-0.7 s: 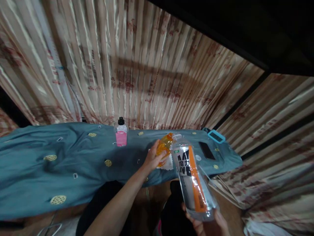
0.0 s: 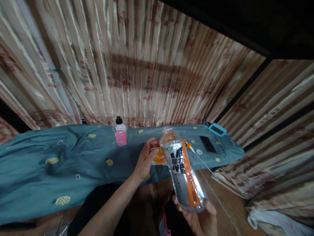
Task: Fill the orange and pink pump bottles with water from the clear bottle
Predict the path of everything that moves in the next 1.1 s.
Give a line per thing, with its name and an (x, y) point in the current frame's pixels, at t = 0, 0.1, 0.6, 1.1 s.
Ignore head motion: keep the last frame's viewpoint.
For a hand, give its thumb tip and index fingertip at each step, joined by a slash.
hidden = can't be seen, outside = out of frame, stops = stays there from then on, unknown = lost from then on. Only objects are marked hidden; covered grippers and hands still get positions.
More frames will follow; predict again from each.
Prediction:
clear water bottle with silver and orange label: (182, 172) (181, 169) (178, 162) (183, 155)
left hand: (157, 148)/(157, 140) (164, 152)/(164, 141) (179, 162)/(164, 135) (176, 153)/(174, 136)
right hand: (206, 199)/(188, 185) (203, 196)/(186, 181) (198, 190)/(184, 175) (193, 175)/(177, 169)

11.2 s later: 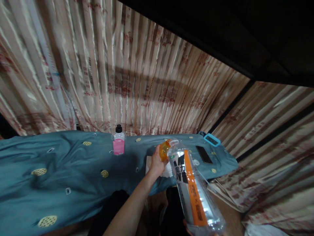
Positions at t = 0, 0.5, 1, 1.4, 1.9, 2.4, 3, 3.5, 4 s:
clear water bottle with silver and orange label: hidden hidden (172, 184) (135, 170) (119, 158) (111, 156) (112, 157) (112, 156) (125, 162)
left hand: (168, 159)/(163, 146) (168, 161)/(161, 144) (149, 159)/(154, 157) (140, 166)/(131, 158) (128, 161)/(112, 151) (120, 161)/(105, 148) (117, 166)/(104, 154) (122, 159)/(108, 155) (133, 167)/(123, 158)

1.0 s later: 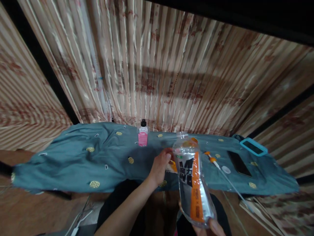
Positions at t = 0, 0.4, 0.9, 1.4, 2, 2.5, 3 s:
clear water bottle with silver and orange label: (193, 182) (156, 161) (142, 147) (137, 145) (137, 146) (137, 144) (148, 152)
left hand: (170, 153)/(175, 151) (161, 157)/(154, 149) (150, 151)/(138, 141) (143, 150)/(132, 137) (141, 154)/(131, 142) (146, 149)/(134, 144) (155, 158)/(147, 148)
right hand: (206, 214)/(193, 194) (159, 184)/(161, 166) (182, 188)/(182, 178) (194, 187)/(194, 179) (200, 190)/(199, 183) (200, 190)/(200, 184) (190, 191)/(190, 181)

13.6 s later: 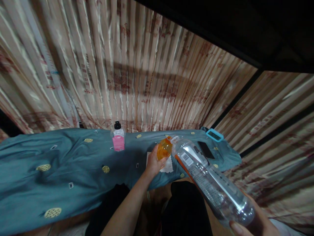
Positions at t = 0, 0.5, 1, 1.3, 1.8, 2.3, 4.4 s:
clear water bottle with silver and orange label: hidden hidden hidden (186, 178) (160, 169) (133, 161) (117, 156)
orange pump head with white tube: hidden hidden (195, 163) (195, 163) (195, 163) (195, 163) (229, 146)
left hand: (167, 157)/(162, 145) (167, 157)/(162, 145) (167, 158)/(162, 144) (166, 159)/(160, 144) (142, 151)/(144, 146) (137, 155)/(127, 149) (169, 158)/(161, 150)

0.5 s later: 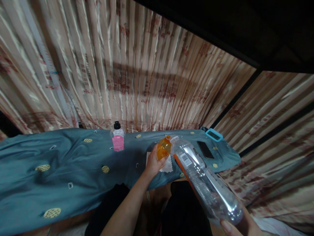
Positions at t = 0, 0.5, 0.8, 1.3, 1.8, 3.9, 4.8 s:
clear water bottle with silver and orange label: hidden hidden (186, 177) (160, 168) (133, 161) (116, 155) (116, 155)
orange pump head with white tube: hidden (194, 162) (194, 162) (194, 162) (194, 162) (228, 146) (192, 113)
left hand: (166, 157)/(162, 144) (167, 158)/(161, 143) (166, 158)/(160, 144) (141, 151)/(143, 146) (137, 155)/(127, 149) (168, 158)/(161, 150) (168, 158)/(161, 150)

